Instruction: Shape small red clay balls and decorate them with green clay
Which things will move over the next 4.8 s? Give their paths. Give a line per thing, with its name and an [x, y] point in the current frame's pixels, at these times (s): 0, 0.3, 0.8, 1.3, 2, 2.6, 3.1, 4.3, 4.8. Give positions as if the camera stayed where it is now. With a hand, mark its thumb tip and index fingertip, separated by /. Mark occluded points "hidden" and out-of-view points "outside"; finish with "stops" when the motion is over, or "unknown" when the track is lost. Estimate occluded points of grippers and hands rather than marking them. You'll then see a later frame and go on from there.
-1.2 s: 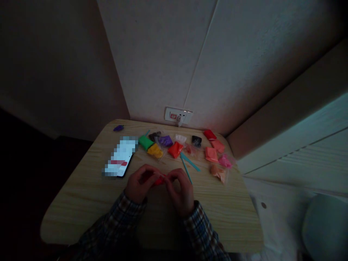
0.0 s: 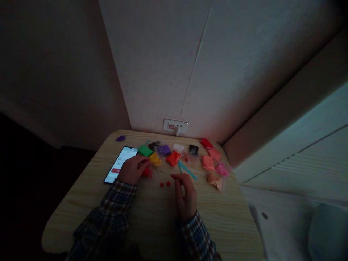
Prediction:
bag of green clay: [145, 151] [145, 151] [146, 151] [159, 189] [157, 185] [155, 188] [154, 193] [172, 185] [166, 191]
left hand: [147, 161]/[148, 160] [142, 149]/[136, 142] [148, 155]/[145, 146] [159, 194]/[165, 167] [158, 184]/[162, 175] [156, 181]/[161, 175] [155, 182]/[161, 173] [162, 183]/[164, 187] [159, 188]/[161, 186]
right hand: [178, 180]/[171, 178] [178, 181]/[171, 179] [179, 182]/[171, 180] [169, 185]/[170, 176] [172, 182]/[170, 187] [166, 185]/[165, 186] [161, 192]/[160, 197] [167, 188]/[164, 193] [168, 189]/[169, 196]

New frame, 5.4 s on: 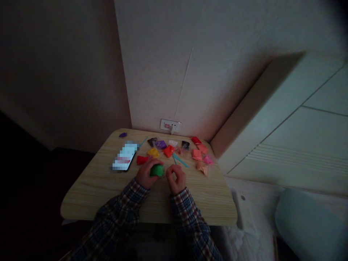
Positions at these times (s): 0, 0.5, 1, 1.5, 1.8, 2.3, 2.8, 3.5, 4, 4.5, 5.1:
bag of green clay: [157, 170] [150, 166] [152, 169] [152, 164] [150, 160] [152, 161] [152, 161] [151, 162] [148, 158] stops
thin teal sculpting tool: [176, 161] [176, 161] [178, 164] [179, 160] [173, 145] [168, 148] [167, 149] [167, 153] [170, 154] [167, 165] [168, 165]
left hand: [159, 173]/[163, 165] [154, 171]/[151, 161] [155, 177]/[154, 165] [154, 172]/[154, 158] [153, 168]/[151, 155] [154, 168]/[154, 157] [157, 166]/[158, 158] [155, 168]/[157, 160] [150, 164]/[152, 156] stops
right hand: [163, 170]/[164, 169] [175, 164]/[178, 165] [180, 166]/[183, 164] [181, 159]/[182, 163] [179, 149]/[178, 151] [173, 157]/[172, 159] [171, 158]/[171, 160] [171, 159]/[171, 163] [176, 156]/[174, 162] [169, 161]/[171, 171] [170, 162]/[171, 168]

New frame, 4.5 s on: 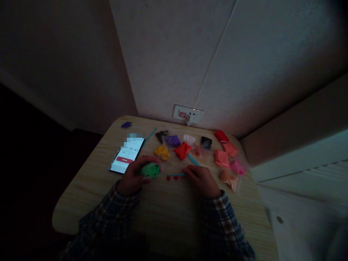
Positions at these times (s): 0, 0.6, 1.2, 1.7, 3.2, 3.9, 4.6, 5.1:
bag of green clay: [151, 170] [151, 171] [151, 170] [150, 171] [152, 165] [152, 166] [148, 164] [150, 163]
thin teal sculpting tool: [179, 175] [180, 174] [185, 168] stops
left hand: [151, 182]/[157, 164] [153, 183]/[158, 163] [153, 180]/[158, 162] [152, 181]/[156, 161] [154, 173]/[157, 157] [155, 173]/[157, 158] [148, 169]/[152, 156] [149, 169]/[152, 156]
right hand: [182, 168]/[184, 179] [183, 168]/[184, 174] [186, 169]/[182, 163] [167, 196]/[161, 185] [164, 200]/[157, 187] [162, 201]/[155, 189] [163, 197]/[157, 187] [164, 196]/[157, 186]

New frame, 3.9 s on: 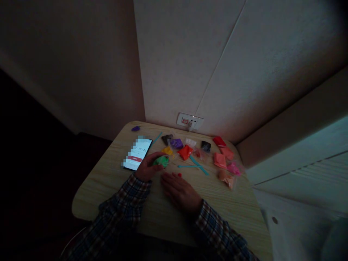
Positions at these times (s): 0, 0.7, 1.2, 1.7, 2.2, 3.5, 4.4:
right hand: [168, 194]/[162, 184] [170, 190]/[164, 182] [171, 189]/[165, 181] [181, 187]/[175, 178] [185, 192]/[177, 181] [185, 192]/[177, 180] [183, 196]/[175, 184]

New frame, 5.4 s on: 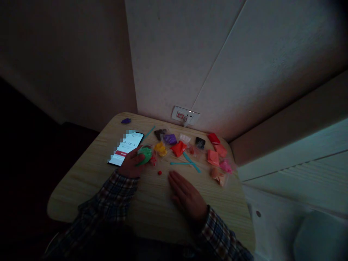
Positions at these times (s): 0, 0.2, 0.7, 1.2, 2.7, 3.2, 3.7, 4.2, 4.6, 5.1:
bag of red clay: [153, 160] [153, 160] [151, 160] hidden [137, 163] stops
bag of green clay: [145, 154] [139, 151] [146, 150] [154, 150] [148, 152] stops
left hand: [144, 156]/[148, 148] [139, 152]/[140, 143] [149, 154]/[152, 142] [153, 157]/[159, 144] [165, 200]/[169, 184] [163, 201]/[168, 187] [158, 205]/[162, 185] [160, 204]/[164, 182] [161, 208]/[164, 184] [163, 203]/[166, 181]
right hand: [175, 196]/[171, 178] [180, 196]/[176, 178] [178, 202]/[172, 185] [184, 193]/[178, 177] [181, 201]/[180, 181] [180, 207]/[177, 187] [178, 211]/[181, 184] [175, 211]/[178, 181] [175, 210]/[178, 180] [180, 216]/[182, 186]

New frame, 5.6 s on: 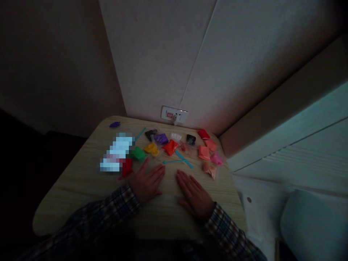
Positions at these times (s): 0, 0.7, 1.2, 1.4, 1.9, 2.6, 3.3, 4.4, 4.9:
small red clay ball: hidden hidden hidden hidden hidden [170, 181] [171, 185] [150, 167] [134, 100]
small red clay ball: hidden hidden hidden hidden hidden [186, 175] [191, 180] [194, 168] [242, 115]
left hand: [162, 196]/[164, 178] [164, 199]/[164, 180] [162, 198]/[162, 182] [157, 191]/[159, 179] [157, 179]/[161, 179] [171, 186]/[175, 173] [170, 181]/[180, 186] [148, 160]/[157, 164] [125, 83]/[145, 110]
right hand: [178, 211]/[178, 183] [176, 209]/[176, 182] [173, 212]/[172, 184] [176, 206]/[174, 182] [182, 196]/[175, 185] [186, 180]/[186, 173] [191, 185]/[190, 179] [200, 165]/[188, 168] [249, 111]/[224, 119]

